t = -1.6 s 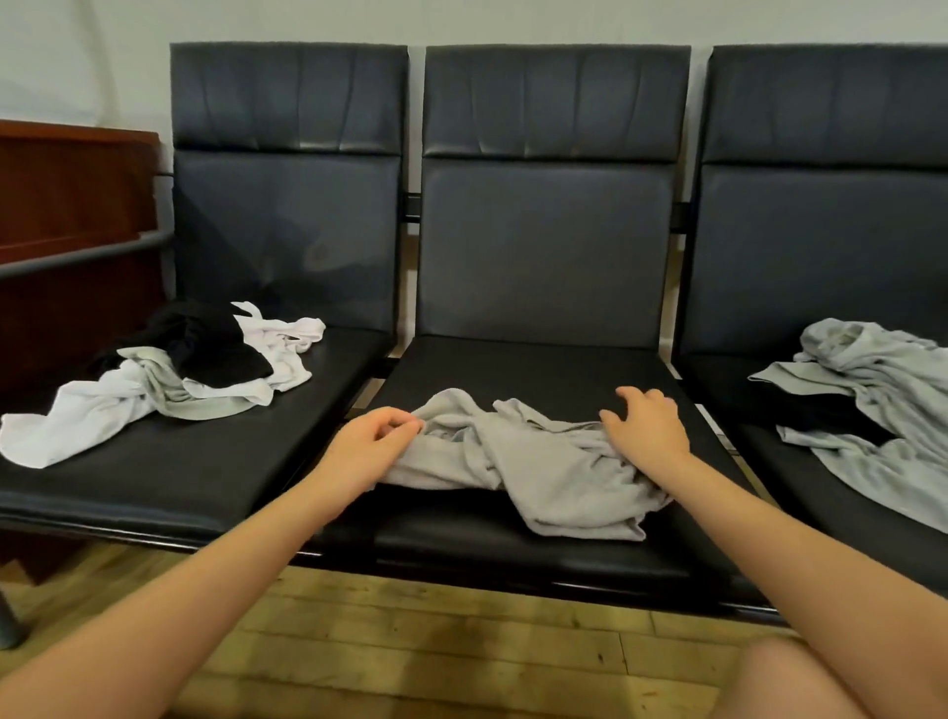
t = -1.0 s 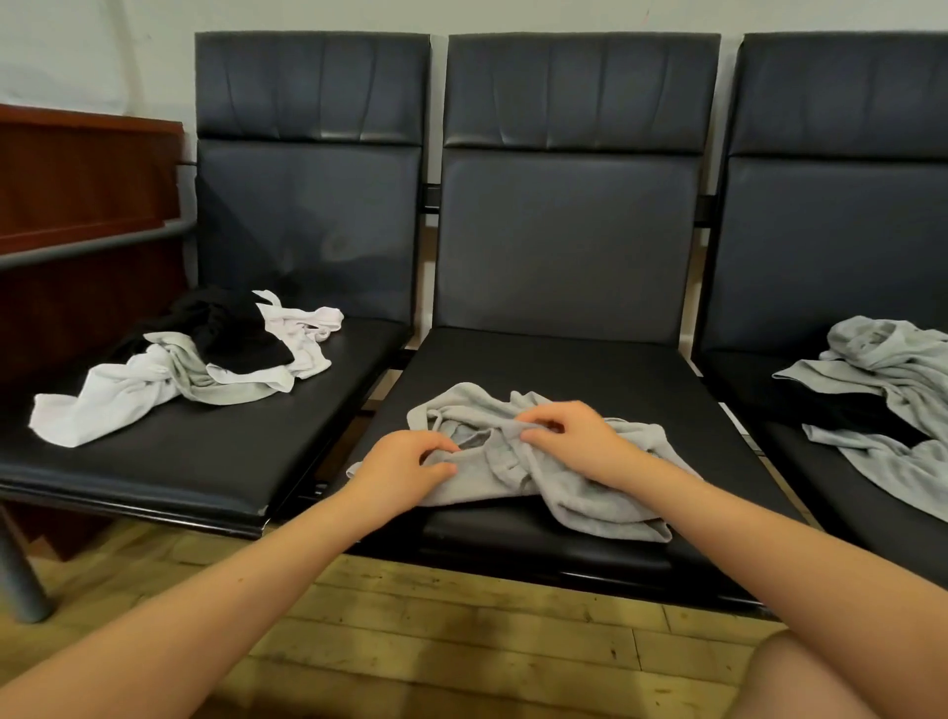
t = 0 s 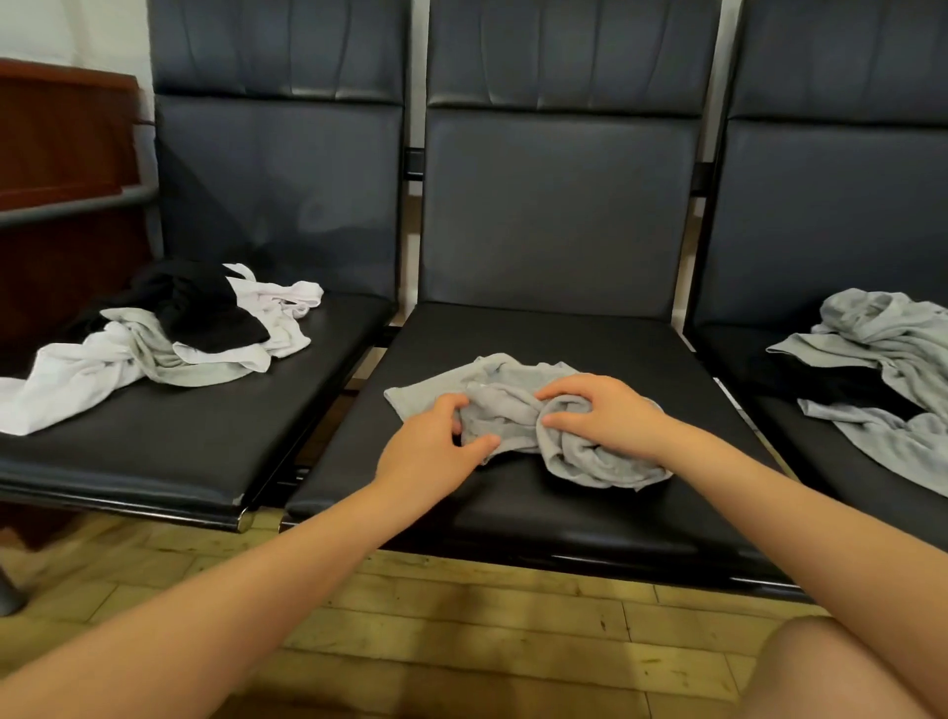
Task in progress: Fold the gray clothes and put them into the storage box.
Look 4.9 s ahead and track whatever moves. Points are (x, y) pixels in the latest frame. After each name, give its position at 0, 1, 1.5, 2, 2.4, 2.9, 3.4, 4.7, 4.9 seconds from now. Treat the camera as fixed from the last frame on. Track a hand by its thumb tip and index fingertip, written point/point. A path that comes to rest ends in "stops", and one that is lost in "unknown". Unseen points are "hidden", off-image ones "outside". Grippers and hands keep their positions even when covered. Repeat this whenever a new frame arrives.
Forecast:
gray tank top: (530, 422) (512, 456) (515, 434) (566, 228) outside (625, 309) (589, 414) (588, 440) (586, 438)
left hand: (496, 434)/(473, 397) (383, 412)/(391, 387) (383, 381)/(387, 357) outside unknown
right hand: (543, 417)/(530, 399) (473, 377)/(475, 383) (523, 312)/(514, 316) outside outside (759, 89)/(733, 102) (647, 268)/(636, 267) (669, 396)/(671, 379) (663, 388)/(658, 380)

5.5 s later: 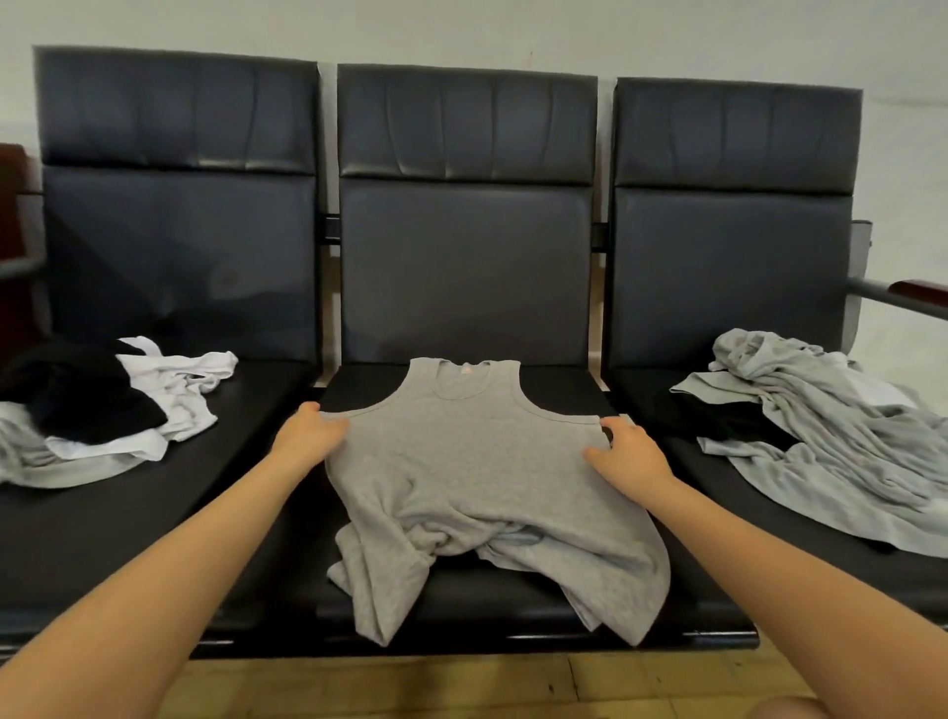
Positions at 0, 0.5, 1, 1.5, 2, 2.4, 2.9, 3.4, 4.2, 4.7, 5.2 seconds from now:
gray tank top: (489, 482) (479, 484) (482, 489) (485, 489) (479, 511) (490, 530) (476, 564) (473, 564) (457, 507) (472, 495) (466, 540)
left hand: (345, 420)/(315, 404) (398, 498)/(372, 490) (381, 517)/(377, 494) (332, 449)/(355, 420) (344, 526)/(345, 490) (328, 520)/(350, 519) (340, 510)/(328, 472) (316, 449)/(324, 431) (384, 384)/(388, 374) (435, 362)/(428, 343) (382, 442)/(399, 411)
right hand: (586, 446)/(600, 414) (582, 485)/(604, 449) (596, 500)/(585, 460) (611, 445)/(592, 420) (608, 543)/(590, 491) (655, 471)/(627, 445) (592, 503)/(598, 480) (584, 448)/(573, 437) (508, 375)/(523, 363) (506, 369)/(507, 368) (504, 432)/(495, 415)

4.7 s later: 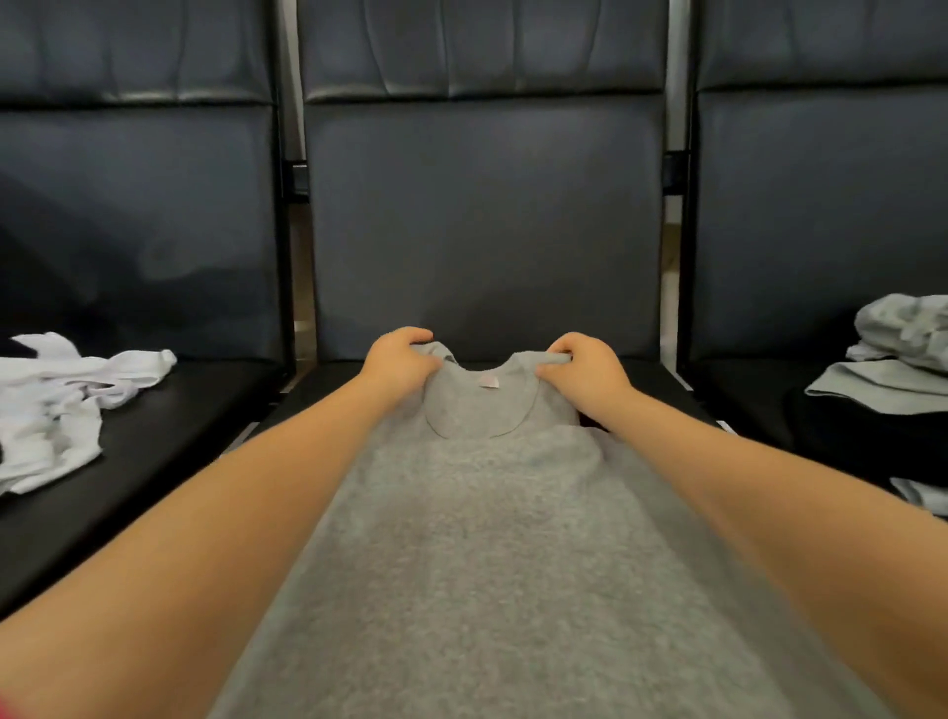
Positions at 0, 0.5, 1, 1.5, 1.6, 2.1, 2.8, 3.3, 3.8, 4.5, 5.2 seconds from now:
gray tank top: (496, 556) outside (468, 669) (474, 571) (475, 548) (477, 597) (452, 587) (465, 542) (466, 661) (482, 563) (491, 496)
left hand: (437, 354)/(428, 328) (305, 513)/(340, 448) (362, 482)/(372, 421) (381, 392)/(386, 377) (397, 390)/(390, 368) (396, 439)/(394, 406) outside outside/(267, 699) outside (178, 480)/(225, 473) (281, 412)/(284, 389)
right hand: (543, 362)/(545, 361) (548, 492)/(528, 457) (546, 473)/(541, 412) (550, 370)/(536, 360) (544, 371)/(540, 342) (531, 440)/(521, 426) outside (762, 699)/(721, 663) outside (743, 442)/(702, 426) (657, 404)/(660, 372)

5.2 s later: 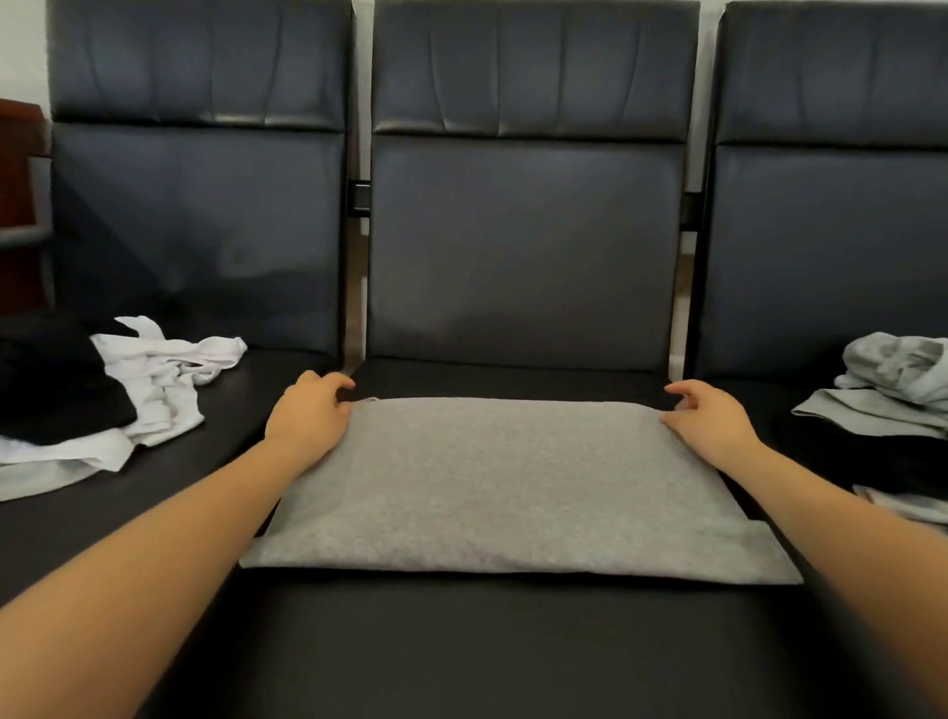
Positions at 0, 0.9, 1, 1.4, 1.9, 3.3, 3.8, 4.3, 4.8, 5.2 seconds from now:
gray tank top: (515, 483) (530, 515) (525, 515) (504, 518) (454, 522) (448, 526) (448, 518) (447, 523) (537, 534) (476, 533)
left hand: (348, 398)/(349, 379) (457, 581)/(463, 526) (451, 576)/(460, 531) (403, 517)/(415, 501) (395, 506)/(410, 499) (483, 448)/(466, 417) (437, 417)/(449, 391) (447, 483)/(441, 432) (528, 526)/(540, 480) (348, 500)/(371, 479)
right hand: (664, 414)/(668, 387) (715, 500)/(705, 476) (705, 499)/(702, 471) (679, 434)/(663, 397) (493, 530)/(499, 475) (561, 513)/(557, 475) (556, 500)/(555, 461) (531, 504)/(560, 439) (641, 471)/(652, 419) (475, 435)/(497, 372)

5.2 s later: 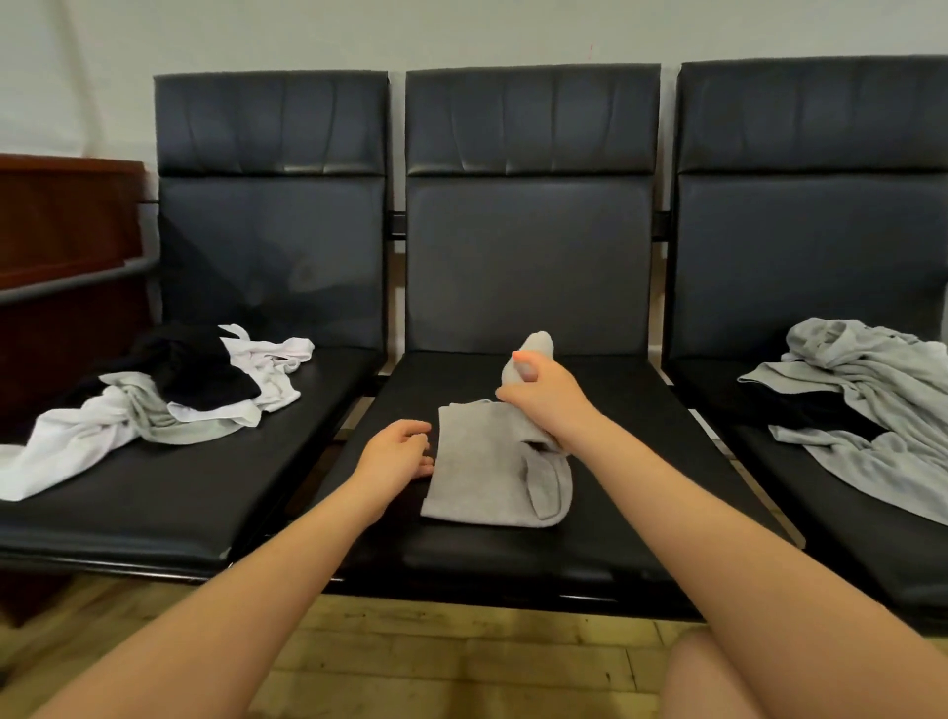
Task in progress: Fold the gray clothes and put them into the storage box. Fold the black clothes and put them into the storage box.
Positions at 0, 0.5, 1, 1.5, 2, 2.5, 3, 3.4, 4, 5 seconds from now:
gray tank top: (501, 457) (478, 455) (506, 484) (546, 467) (529, 461) outside outside outside outside hidden
black garment with white label: (188, 368) (188, 368) (188, 368) (188, 368) (188, 368) (188, 368) (188, 368) (188, 368) (188, 368) (149, 334)
left hand: (417, 435)/(429, 425) (439, 427)/(435, 415) (435, 433)/(438, 399) (472, 424)/(449, 385) (464, 423)/(465, 381) outside outside outside outside (61, 429)/(75, 416)
right hand: (499, 386)/(511, 350) (487, 448)/(506, 417) (526, 477)/(503, 436) (590, 440)/(612, 408) (578, 428)/(574, 399) (135, 433)/(130, 410) outside outside (42, 475)/(37, 474) (134, 286)/(149, 286)

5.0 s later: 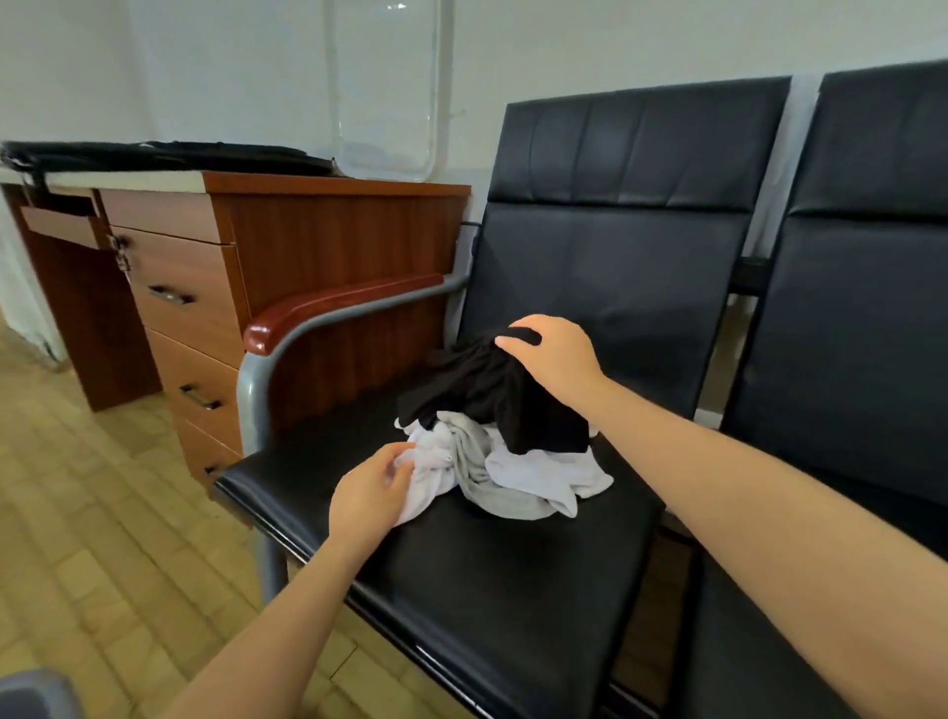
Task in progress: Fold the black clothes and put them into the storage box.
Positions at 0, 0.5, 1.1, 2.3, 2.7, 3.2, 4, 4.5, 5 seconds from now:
black garment with white label: (501, 388) (788, 527) outside outside outside outside outside outside outside
left hand: (404, 461)/(413, 448) (733, 372)/(682, 319) outside outside (907, 643)/(931, 634) outside (805, 614)/(786, 589) (799, 684)/(792, 612) (823, 634)/(851, 629)
right hand: (501, 336)/(506, 333) (823, 176)/(784, 186) outside outside outside outside outside outside outside

